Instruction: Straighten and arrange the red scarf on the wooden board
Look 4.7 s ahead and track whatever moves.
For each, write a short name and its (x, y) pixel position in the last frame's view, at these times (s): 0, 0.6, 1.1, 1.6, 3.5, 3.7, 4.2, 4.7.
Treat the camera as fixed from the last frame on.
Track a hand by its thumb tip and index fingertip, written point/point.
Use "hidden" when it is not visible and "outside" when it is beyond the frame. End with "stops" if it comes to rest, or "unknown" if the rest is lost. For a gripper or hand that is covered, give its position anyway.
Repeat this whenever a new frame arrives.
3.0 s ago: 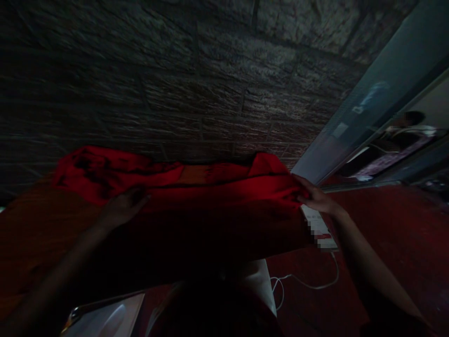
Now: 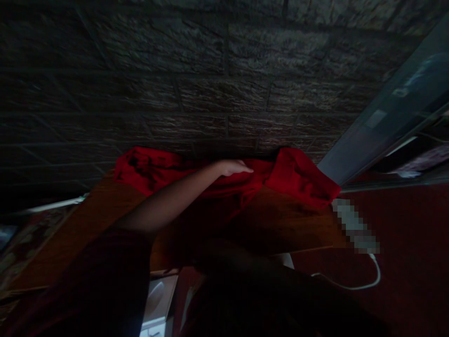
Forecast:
left hand: (253, 172)/(251, 175) (240, 170)/(239, 172) (223, 227)/(219, 210) (201, 242)/(208, 239) (180, 199)/(183, 185) (182, 199)/(183, 185) (180, 200)/(183, 186) (182, 201)/(186, 188)

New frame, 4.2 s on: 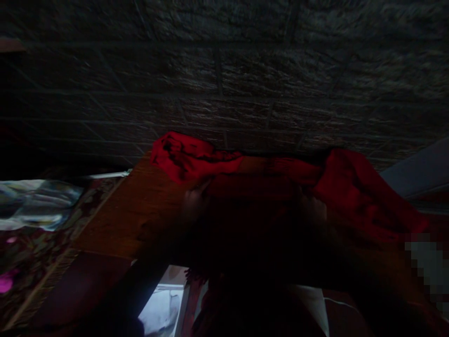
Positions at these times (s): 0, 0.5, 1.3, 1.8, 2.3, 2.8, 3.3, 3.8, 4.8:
red scarf: (251, 195) (249, 196) (249, 197) (253, 196) (256, 194) (259, 196) (261, 194) (258, 194) (256, 200)
left hand: (208, 192)/(212, 178) (210, 195)/(215, 182) (223, 198)/(231, 191) (226, 198)/(233, 190) (234, 202)/(240, 198) (220, 189)/(227, 184) (236, 201)/(242, 189) (235, 240)/(246, 225) (238, 245)/(238, 221)
right hand: (294, 199)/(294, 185) (290, 200)/(277, 191) (277, 198)/(261, 191) (276, 198)/(264, 195) (275, 202)/(262, 199) (298, 203)/(288, 197) (273, 221)/(267, 213) (274, 224)/(268, 206) (277, 239)/(264, 224)

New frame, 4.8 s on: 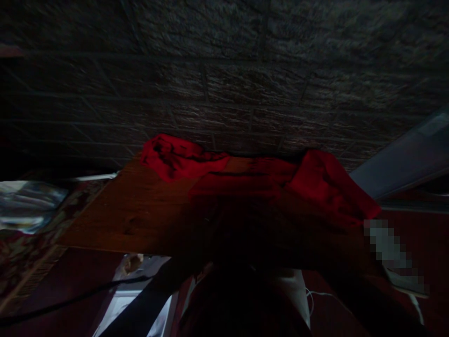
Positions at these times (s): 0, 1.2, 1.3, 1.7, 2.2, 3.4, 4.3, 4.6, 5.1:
red scarf: (239, 195) (238, 194) (237, 194) (239, 193) (226, 193) (217, 197) (222, 194) (229, 193) (243, 192)
left hand: (221, 236)/(221, 213) (215, 198)/(213, 183) (209, 197)/(210, 184) (199, 197)/(203, 193) (193, 197)/(195, 185) (196, 191)/(204, 183) (210, 192)/(216, 186) (216, 195)/(222, 192) (222, 192)/(228, 187)
right hand: (256, 228)/(245, 215) (270, 197)/(262, 181) (275, 196)/(267, 181) (279, 193)/(275, 190) (256, 189)/(243, 181) (235, 194)/(222, 188) (233, 194)/(225, 188) (240, 194)/(232, 190) (268, 192)/(256, 182)

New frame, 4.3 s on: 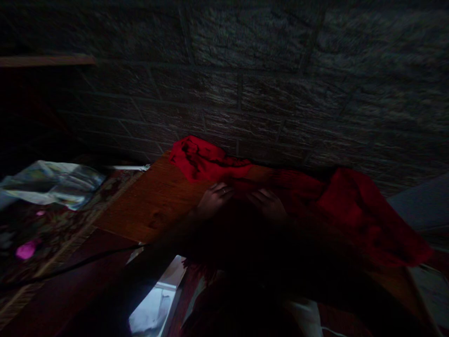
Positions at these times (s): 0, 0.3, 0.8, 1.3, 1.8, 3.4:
red scarf: (242, 201) (249, 202) (263, 203) (267, 205) (269, 206) (251, 204)
left hand: (231, 197)/(236, 192) (236, 202)/(242, 199) (242, 199)/(248, 195) (240, 199)/(250, 194) (241, 199)/(246, 198) (221, 193)/(215, 179)
right hand: (253, 203)/(245, 196) (260, 205)/(252, 199) (290, 207)/(278, 194) (305, 213)/(298, 194) (301, 210)/(298, 195) (282, 204)/(291, 189)

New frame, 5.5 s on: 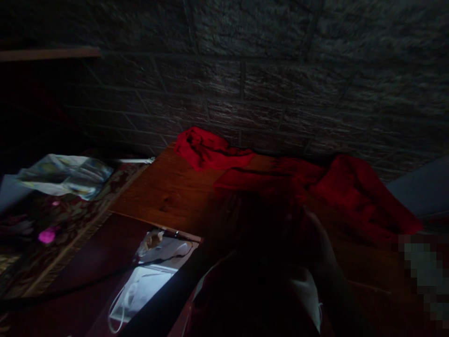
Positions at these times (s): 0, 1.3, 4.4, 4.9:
left hand: (246, 226)/(240, 204) (251, 224)/(254, 224) (230, 226)/(233, 219) (227, 214)/(227, 211)
right hand: (300, 212)/(289, 212) (281, 192)/(273, 191) (254, 215)/(245, 214) (251, 228)/(248, 225)

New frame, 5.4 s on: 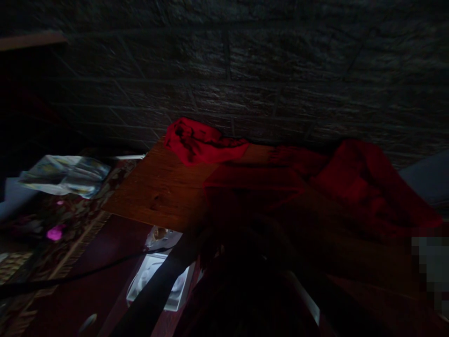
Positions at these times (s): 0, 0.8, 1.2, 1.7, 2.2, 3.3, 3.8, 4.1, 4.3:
red scarf: (253, 190) (252, 190) (253, 186) (258, 178) (259, 179) (253, 179) (243, 187) stops
left hand: (218, 228)/(219, 227) (211, 266)/(212, 259) (218, 196)/(211, 177) (229, 190)/(234, 176) (229, 182)/(230, 168) (223, 178)/(220, 166) (227, 170)/(227, 169) stops
right hand: (242, 229)/(244, 229) (263, 224)/(262, 216) (286, 191)/(285, 168) (287, 168)/(283, 154) (285, 168)/(281, 165) (282, 179)/(287, 168) (199, 269)/(200, 254) (188, 270)/(189, 260) (189, 270)/(189, 261)

